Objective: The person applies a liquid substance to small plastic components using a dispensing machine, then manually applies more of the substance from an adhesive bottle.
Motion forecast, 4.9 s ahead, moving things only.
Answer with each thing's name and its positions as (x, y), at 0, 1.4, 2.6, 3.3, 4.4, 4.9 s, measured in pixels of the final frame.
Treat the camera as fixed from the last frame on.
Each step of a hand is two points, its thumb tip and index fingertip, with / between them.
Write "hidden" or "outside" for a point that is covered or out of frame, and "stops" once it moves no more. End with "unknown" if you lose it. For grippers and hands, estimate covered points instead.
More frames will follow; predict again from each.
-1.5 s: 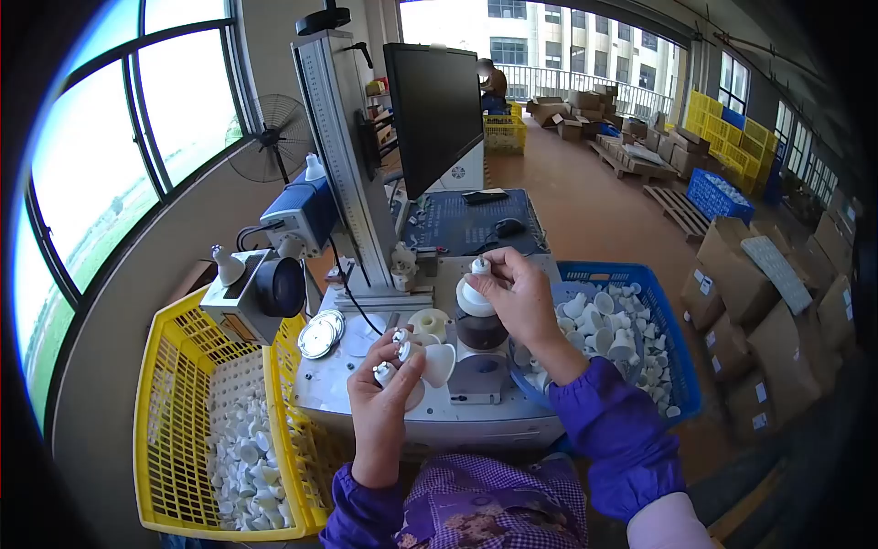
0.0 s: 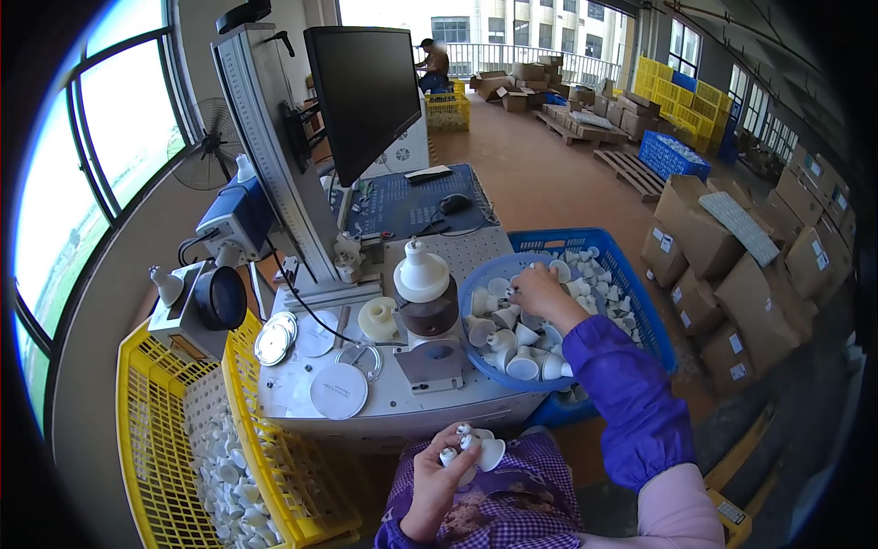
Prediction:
bunch of white plastic lamp cups: (473, 452) (302, 460) hidden hidden hidden hidden
white plastic lamp cup: (418, 265) (418, 265) (418, 265) (418, 265) (359, 347) (393, 396)
left hand: (475, 448)/(474, 440) (299, 454)/(292, 445) (256, 469)/(255, 461) (252, 395)/(239, 385) (363, 337)/(360, 319) (393, 388)/(393, 375)
right hand: (510, 301)/(513, 289) (736, 487)/(764, 485) (633, 472)/(660, 507) (733, 446)/(752, 489) (407, 248)/(415, 245) (403, 262)/(420, 247)

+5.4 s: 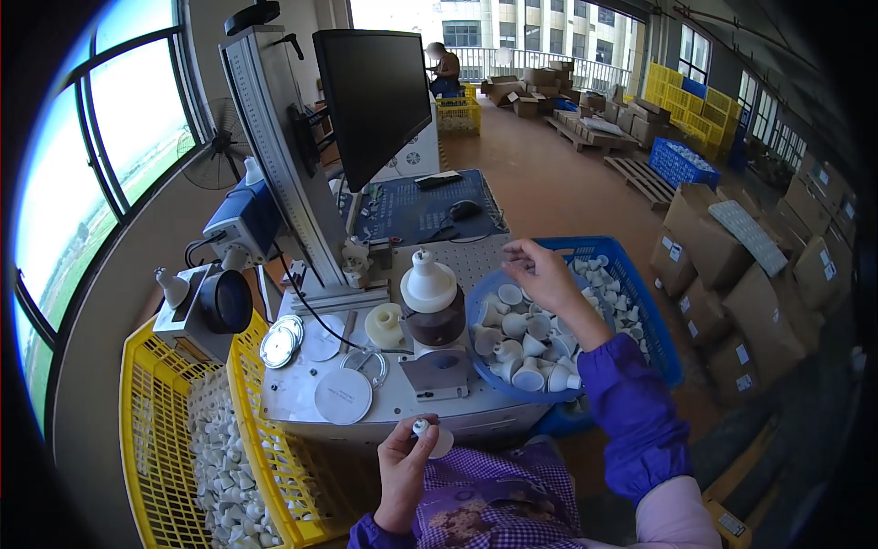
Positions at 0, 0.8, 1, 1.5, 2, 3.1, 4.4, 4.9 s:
white plastic lamp cup: (431, 436) (454, 441) (452, 444) (457, 448) (384, 355) (390, 425) (449, 468) (449, 473)
white plastic lamp cup: (427, 276) (427, 276) (427, 276) (427, 276) (427, 276) (422, 410) (477, 459) (480, 464)
white plastic lamp cup: hidden (509, 319) (509, 318) (504, 333) (502, 317) (424, 277) stops
left hand: (434, 429)/(435, 419) (460, 436)/(458, 423) (459, 439)/(455, 424) (461, 443)/(458, 429) (419, 336)/(396, 317) (417, 406)/(412, 403) (478, 456)/(472, 453) (480, 461)/(478, 454)
right hand: (502, 266)/(507, 250) (513, 324)/(511, 309) (510, 324)/(515, 305) (506, 327)/(506, 319) (504, 310)/(506, 301) (408, 273)/(428, 260) (547, 327)/(563, 304) (545, 355)/(546, 335)

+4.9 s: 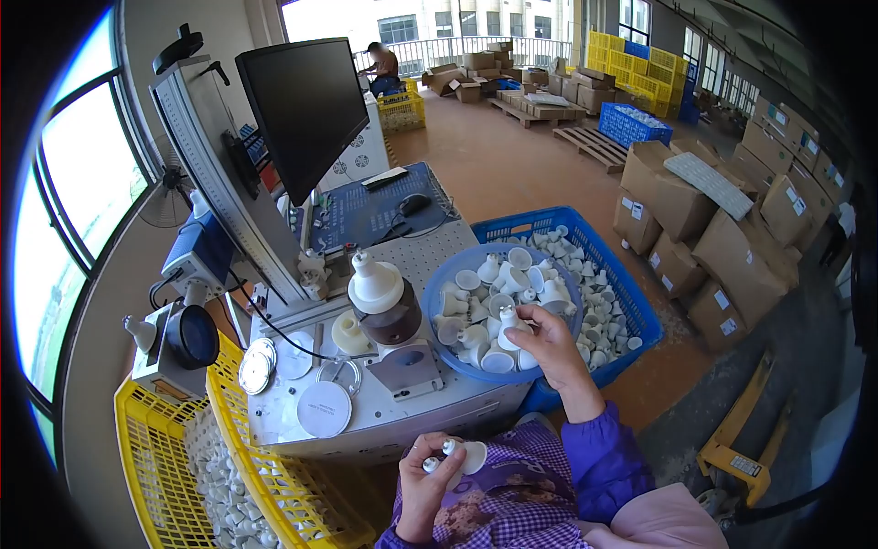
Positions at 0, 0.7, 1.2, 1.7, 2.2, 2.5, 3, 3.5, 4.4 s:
white plastic lamp cup: (435, 468) (410, 444) (358, 283) (292, 403) (345, 440) (371, 444) (407, 452) (412, 462) (371, 473)
white plastic lamp cup: (465, 454) (442, 423) (396, 276) (324, 413) (371, 447) (396, 453) (423, 464) (431, 473) (394, 482)
white plastic lamp cup: (372, 277) (372, 277) (351, 323) (332, 368) (384, 411) (410, 420) (436, 438) (443, 447) (400, 451)
white plastic lamp cup: (513, 329) (518, 332) (493, 308) (370, 281) stops
left hand: (462, 452)/(459, 445) (440, 424)/(432, 415) (392, 262)/(380, 263) (311, 373)/(315, 364) (366, 415)/(370, 406) (394, 423)/(396, 412) (428, 437)/(430, 427) (437, 447)/(437, 439) (388, 453)/(388, 445)
right hand: (506, 335)/(505, 315) (503, 337)/(513, 315) (485, 308)/(488, 289) (361, 275)/(366, 257) (360, 275)/(359, 261) (364, 276)/(355, 265) (557, 281)/(562, 271) (535, 302)/(560, 291) (537, 318)/(552, 315)

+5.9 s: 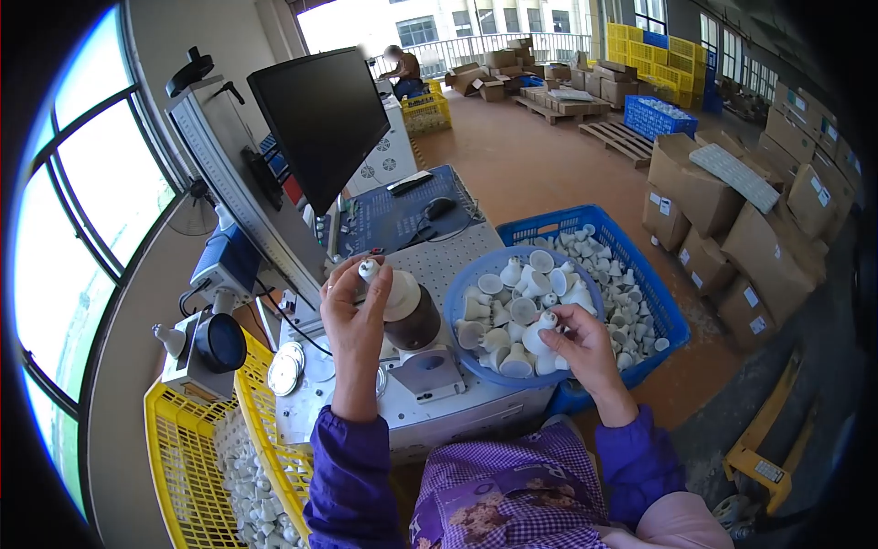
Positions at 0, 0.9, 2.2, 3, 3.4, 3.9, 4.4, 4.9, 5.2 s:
white plastic lamp cup: (384, 284) (406, 413) (488, 452) (492, 452) (358, 342) (341, 394) (441, 438) (489, 456) (486, 459)
white plastic lamp cup: (542, 334) (385, 288) (389, 285) (389, 285) (389, 285) (362, 363) (467, 424) (512, 448) (507, 453)
white plastic lamp cup: hidden hidden (541, 355) (535, 347) (521, 324) (390, 287) stops
left hand: (385, 272)/(380, 264) (402, 407)/(404, 398) (493, 445)/(494, 440) (495, 446)/(498, 439) (385, 325)/(359, 307) (351, 361)/(344, 352) (457, 420)/(456, 417) (508, 442)/(504, 442) (504, 444)/(502, 444)
right hand: (542, 332)/(544, 317) (374, 288)/(382, 269) (542, 360)/(546, 343) (532, 353)/(539, 335) (514, 329)/(523, 310) (373, 284)/(389, 267) (368, 284)/(388, 273) (369, 286)/(388, 273) (475, 252)/(475, 241)

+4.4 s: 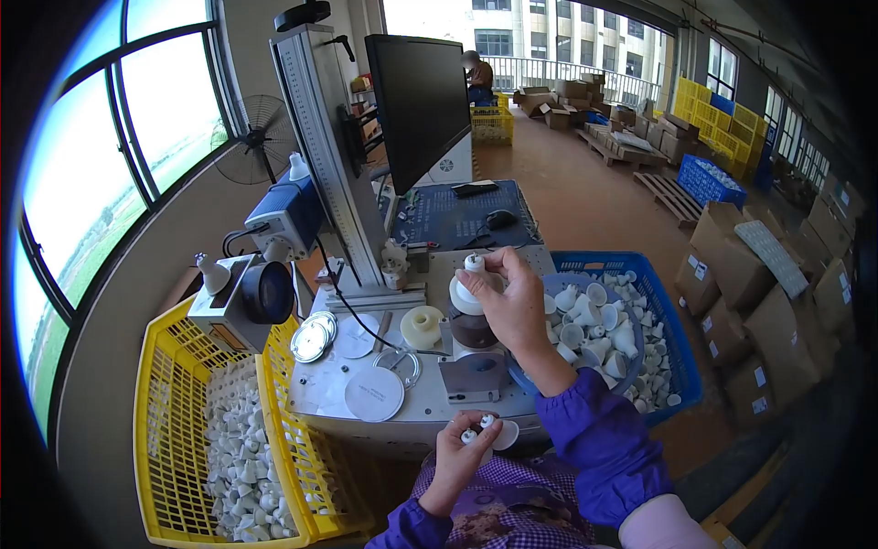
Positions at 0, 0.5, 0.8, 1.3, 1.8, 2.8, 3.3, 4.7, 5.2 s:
white plastic lamp cup: (472, 441) (507, 467) (502, 470) (502, 473) (504, 474) (474, 422) (465, 291) (488, 472) (498, 477)
white plastic lamp cup: (499, 431) (529, 465) (521, 468) (522, 471) (525, 472) (506, 408) (501, 293) (497, 482) (505, 487)
white plastic lamp cup: (472, 281) (470, 282) (473, 280) (473, 280) (473, 280) (473, 280) hidden (513, 466) (522, 472)
white plastic lamp cup: hidden hidden hidden (593, 295) (589, 327) (587, 339) (551, 298) (474, 278) (474, 278)
left hand: (498, 425)/(494, 422) (531, 457)/(525, 457) (525, 458)/(520, 458) (522, 461)/(519, 460) (525, 463)/(523, 462) (511, 406)/(501, 392) (506, 283)/(480, 276) (507, 457)/(507, 456) (517, 462)/(518, 461)
right hand: (460, 273)/(479, 267) (460, 275)/(478, 267) (556, 269)/(557, 260) (589, 318)/(583, 307) (596, 320)/(584, 318) (604, 323)/(581, 328) (565, 286)/(548, 280) (521, 263)/(517, 254) (535, 359)/(542, 345)

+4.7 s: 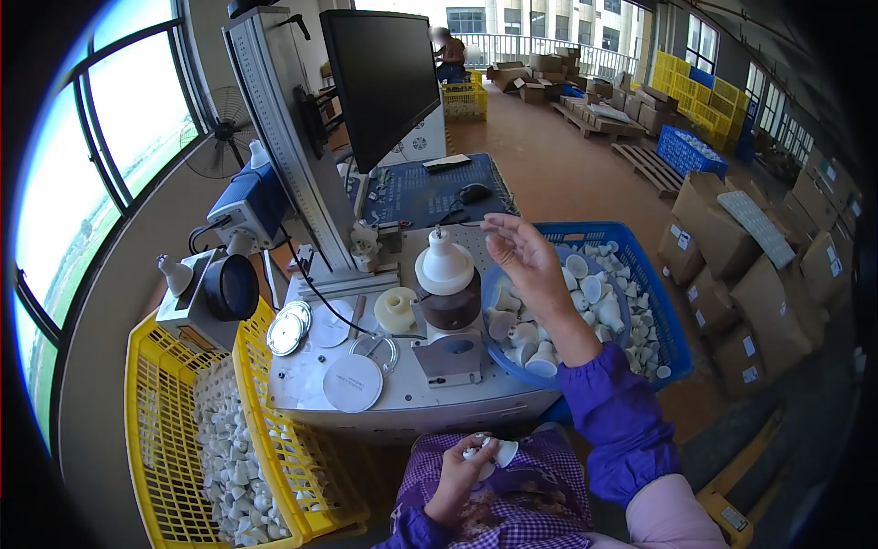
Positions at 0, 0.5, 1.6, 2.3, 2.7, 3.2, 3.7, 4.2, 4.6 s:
white plastic lamp cup: (443, 255) (443, 255) (443, 255) (440, 254) (390, 342) (451, 402) (496, 438) (510, 453) (506, 452)
white plastic lamp cup: hidden (522, 331) (539, 324) (498, 261) (439, 258) stops
left hand: (493, 442)/(494, 440) (504, 447)/(505, 445) (249, 467)/(238, 463) (452, 244)/(428, 225) (392, 336)/(388, 319) (454, 395)/(454, 383) (500, 432)/(501, 424) (516, 446)/(514, 440) (511, 445)/(511, 439)
right hand: (491, 236)/(487, 226) (515, 337)/(522, 322) (550, 314)/(546, 311) (500, 253)/(498, 236) (432, 250)/(434, 239) (433, 254)/(438, 237) (432, 256)/(438, 236) (514, 304)/(512, 294) (515, 306)/(517, 291)

